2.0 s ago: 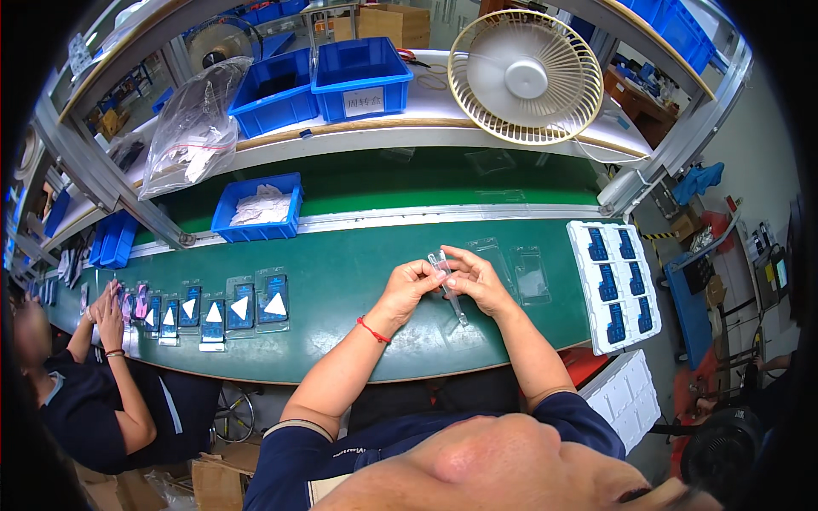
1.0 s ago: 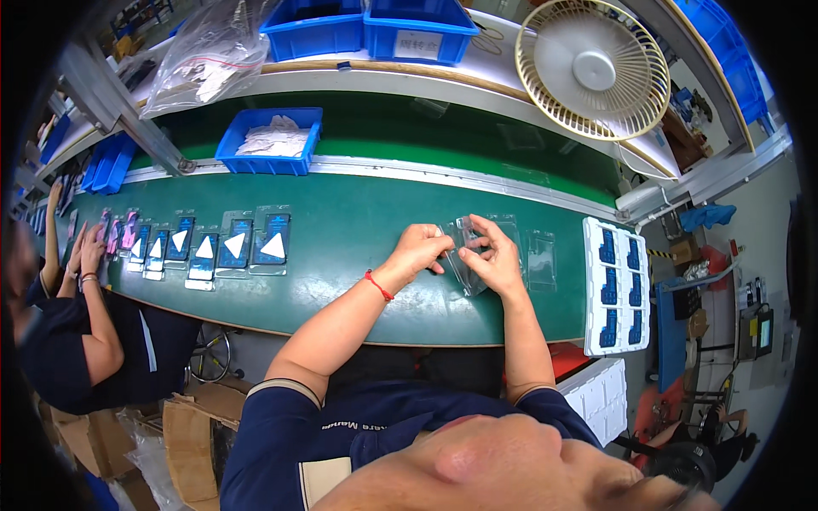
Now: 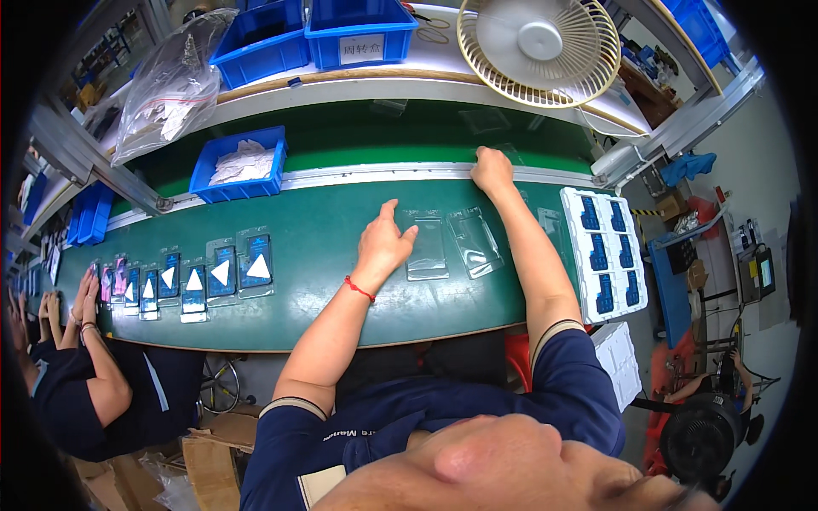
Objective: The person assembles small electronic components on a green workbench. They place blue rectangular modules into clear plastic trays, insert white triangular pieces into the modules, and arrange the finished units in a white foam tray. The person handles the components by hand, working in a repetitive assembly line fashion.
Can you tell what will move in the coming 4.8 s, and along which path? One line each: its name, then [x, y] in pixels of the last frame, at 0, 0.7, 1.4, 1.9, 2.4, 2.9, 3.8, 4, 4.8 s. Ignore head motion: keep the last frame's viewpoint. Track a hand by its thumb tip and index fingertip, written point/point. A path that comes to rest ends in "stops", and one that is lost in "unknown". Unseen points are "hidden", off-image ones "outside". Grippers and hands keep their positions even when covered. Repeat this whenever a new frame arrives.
clear plastic tray: [426, 244] [338, 237] [328, 241] [343, 243] [355, 242] hidden hidden hidden hidden
clear plastic tray: [552, 231] [552, 231] [552, 231] [552, 231] [567, 244] [553, 244] [538, 245] stops
clear plastic tray: [506, 155] [391, 255] stops
clear plastic tray: [484, 120] [487, 122] [433, 237] [433, 247] stops
blue rectangular module: [631, 289] [631, 289] [631, 289] [631, 289] [631, 289] [632, 290] [605, 280] [602, 274] [631, 233]
left hand: [413, 230]/[393, 207] [404, 216]/[381, 198] [338, 223]/[330, 200] [370, 229]/[366, 207] [388, 231]/[380, 209] [375, 222]/[370, 211] [376, 222]/[373, 218] [366, 222]/[364, 218] [356, 215]/[355, 212]
right hand: [479, 167]/[479, 157] [470, 123]/[471, 120] [405, 270]/[393, 256] [494, 273]/[512, 233] [525, 259]/[548, 239] [627, 272]/[634, 273] [599, 284]/[610, 276] [593, 280]/[611, 274] [622, 240]/[638, 235]

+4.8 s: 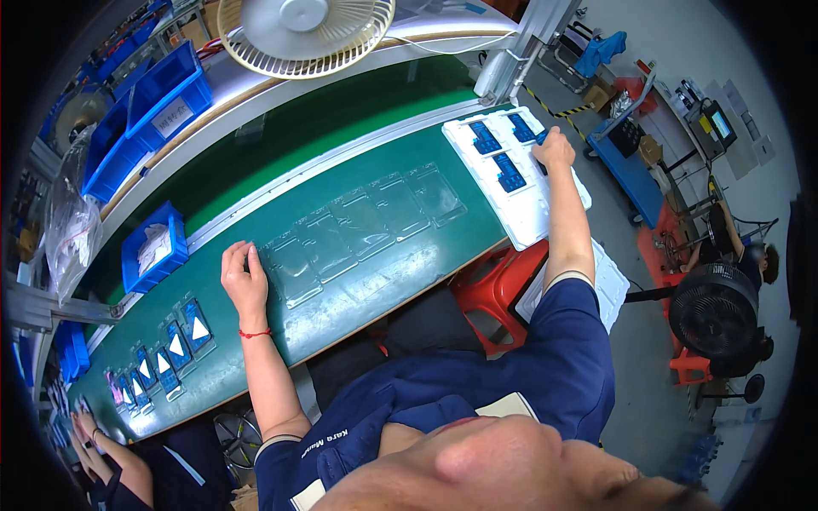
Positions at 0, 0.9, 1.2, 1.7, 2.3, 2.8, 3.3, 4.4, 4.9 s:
blue rectangular module: [542, 137] [515, 116] [511, 116] [476, 135] [483, 137] [383, 209] [289, 307] [245, 288] [245, 288]
blue rectangular module: hidden hidden hidden hidden hidden hidden hidden [312, 252] [258, 326]
blue rectangular module: [543, 156] hidden hidden hidden hidden hidden hidden hidden [335, 240]
blue rectangular module: [509, 172] hidden hidden hidden hidden hidden hidden hidden [297, 291]
left hand: [251, 248]/[250, 245] [246, 251]/[245, 248] [239, 251]/[239, 252] [245, 248]/[245, 248] [245, 244]/[245, 243] [357, 254]/[326, 210] [299, 310]/[298, 289] [279, 324]/[272, 297] [293, 309]/[288, 286]
right hand: [537, 148]/[553, 136] [511, 124]/[524, 116] [509, 125]/[522, 114] [472, 134]/[483, 124] [475, 129]/[486, 115] [376, 188]/[373, 167] [293, 298]/[289, 282] [306, 254]/[300, 228] [326, 232]/[326, 218]

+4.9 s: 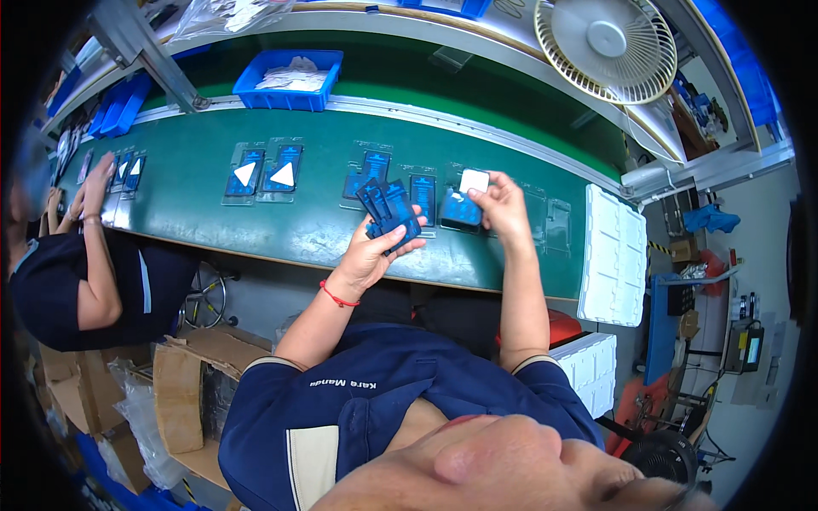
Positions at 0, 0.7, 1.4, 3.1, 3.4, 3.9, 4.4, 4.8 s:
blue rectangular module: [465, 201] [426, 203] stops
blue rectangular module: [400, 213] [513, 207] [531, 226] [466, 217] stops
blue rectangular module: hidden [437, 213] [384, 199] stops
blue rectangular module: hidden [410, 205] [436, 211] hidden [507, 207] stops
white triangular piece: hidden hidden hidden hidden hidden [275, 70] [268, 183] [300, 195]
left hand: [402, 226]/[407, 204] [430, 226]/[435, 205] [453, 229]/[449, 211] [290, 89]/[302, 77] [295, 82]/[308, 75] [271, 66]/[275, 65] [273, 185]/[270, 173] [305, 201]/[300, 177]
right hand: [469, 189]/[474, 179] [512, 202]/[522, 202] [530, 221]/[545, 223] unknown

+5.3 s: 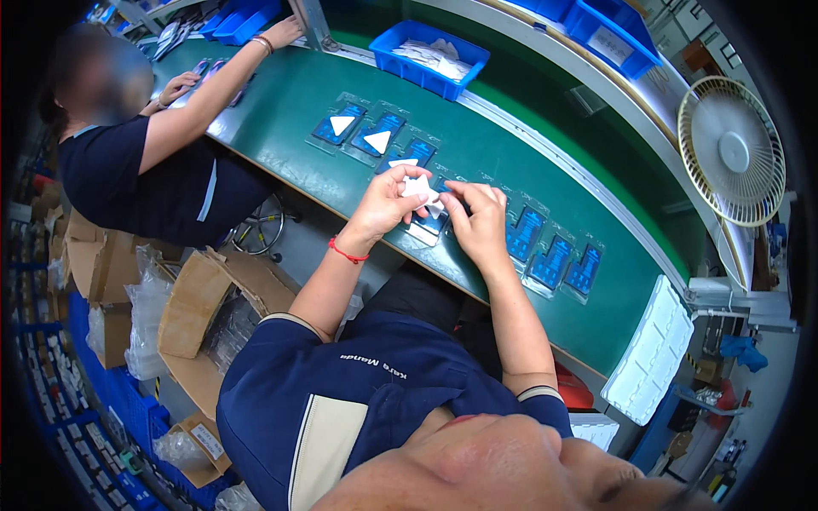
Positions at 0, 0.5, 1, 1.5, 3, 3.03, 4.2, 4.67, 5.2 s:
clear plastic tray: [551, 262] [551, 262] [551, 262] [551, 262] [548, 263] [547, 262] [437, 172] stops
clear plastic tray: [584, 270] [584, 270] [584, 270] [584, 270] [589, 262] [590, 260] [481, 188] stops
clear plastic tray: [428, 209] [428, 209] [428, 209] [428, 209] [442, 191] [442, 189] [334, 116] stops
blue rectangular module: [412, 157] [412, 157] [412, 157] [412, 157] [413, 154] [413, 154] [303, 108] stops
blue rectangular module: [435, 204] [435, 204] [435, 204] [435, 204] [447, 188] [447, 186] [335, 115] stops
blue rectangular module: [551, 261] [551, 261] [551, 261] [551, 261] [551, 261] [549, 259] [438, 171] stops
blue rectangular module: [584, 270] [584, 270] [584, 270] [584, 270] [589, 260] [591, 259] [483, 187] stops
white foam tray: [649, 350] [649, 350] [649, 350] [649, 350] [649, 350] [649, 350] [649, 350] [656, 352] [607, 469]
white triangular piece: [436, 204] [434, 205] [432, 205] [430, 205] [443, 191] [443, 189] [335, 116] stops
white triangular piece: hidden [482, 216] [362, 139] stops
white triangular piece: hidden hidden [514, 234] [396, 154] stops
white triangular piece: hidden hidden hidden [556, 257] [548, 259] [548, 258] [438, 170] stops
left hand: [427, 195]/[428, 176] [451, 208]/[451, 199] [468, 227]/[477, 198] [464, 86]/[460, 77] [454, 218]/[439, 165] [454, 215]/[437, 162] [547, 405]/[542, 429] [575, 485]/[560, 509] [572, 360]/[576, 361]
right hand: [443, 200]/[450, 192] [496, 201]/[501, 200] [521, 225]/[534, 222] [546, 251]/[561, 248] [528, 307]/[559, 256] [528, 305]/[557, 255] [583, 260]/[622, 242] [630, 349]/[644, 340] [611, 435]/[619, 441]

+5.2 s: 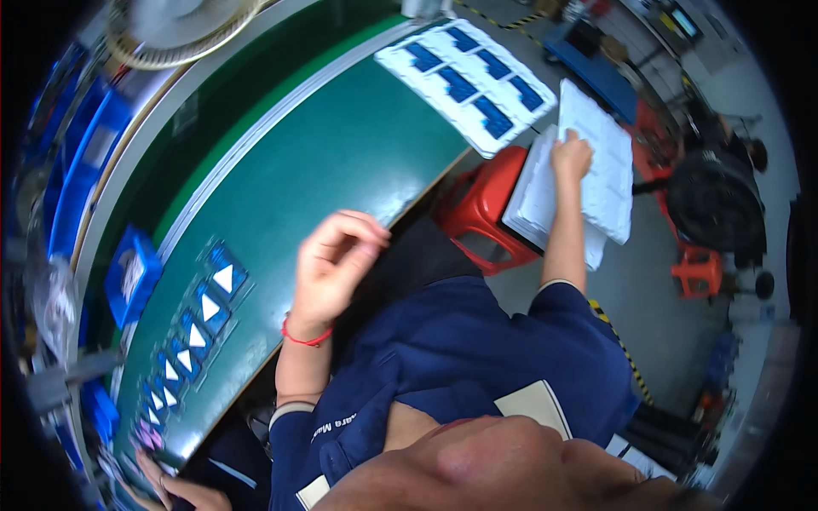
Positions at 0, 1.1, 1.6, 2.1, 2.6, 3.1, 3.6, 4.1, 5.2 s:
white foam tray: [596, 160] [531, 196] [531, 196] [531, 196] [531, 196] [531, 196] [531, 196] [531, 196] hidden
clear plastic tray: hidden hidden [203, 122] [288, 148] [302, 189] [364, 124] [386, 123] stops
clear plastic tray: hidden hidden hidden hidden hidden [305, 197] [312, 181] [351, 144] hidden
left hand: [374, 243]/[375, 240] [314, 206]/[305, 197] [318, 207]/[315, 203] [304, 205]/[302, 202] [282, 197]/[285, 196] [272, 202]/[276, 203] [275, 205]/[268, 200] [269, 227]/[273, 224] [397, 429]/[388, 426]
right hand: [559, 141]/[570, 132] [234, 124]/[236, 94] [198, 130]/[191, 105] [307, 169]/[293, 132] [307, 210]/[296, 168] [356, 141]/[368, 112] [308, 196]/[312, 168] [337, 168]/[339, 153] [312, 295]/[294, 288]

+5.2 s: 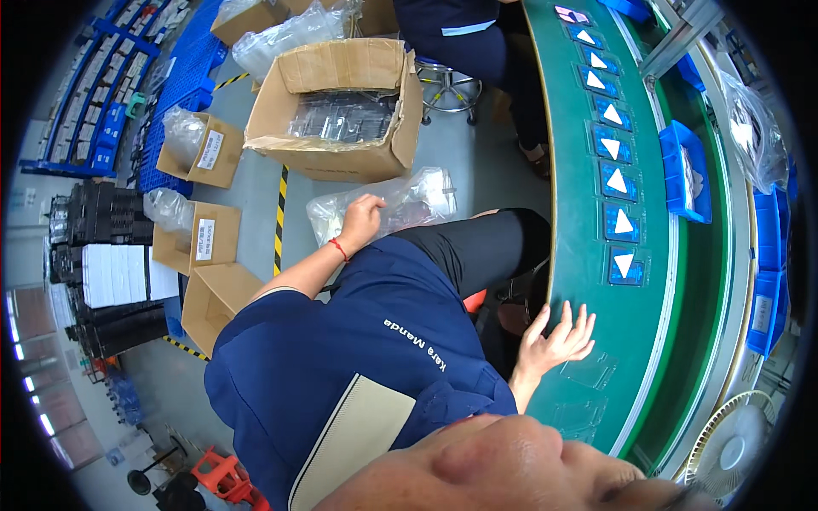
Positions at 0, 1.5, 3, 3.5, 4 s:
left hand: [373, 208]/[382, 204] [428, 190]/[427, 189] unknown

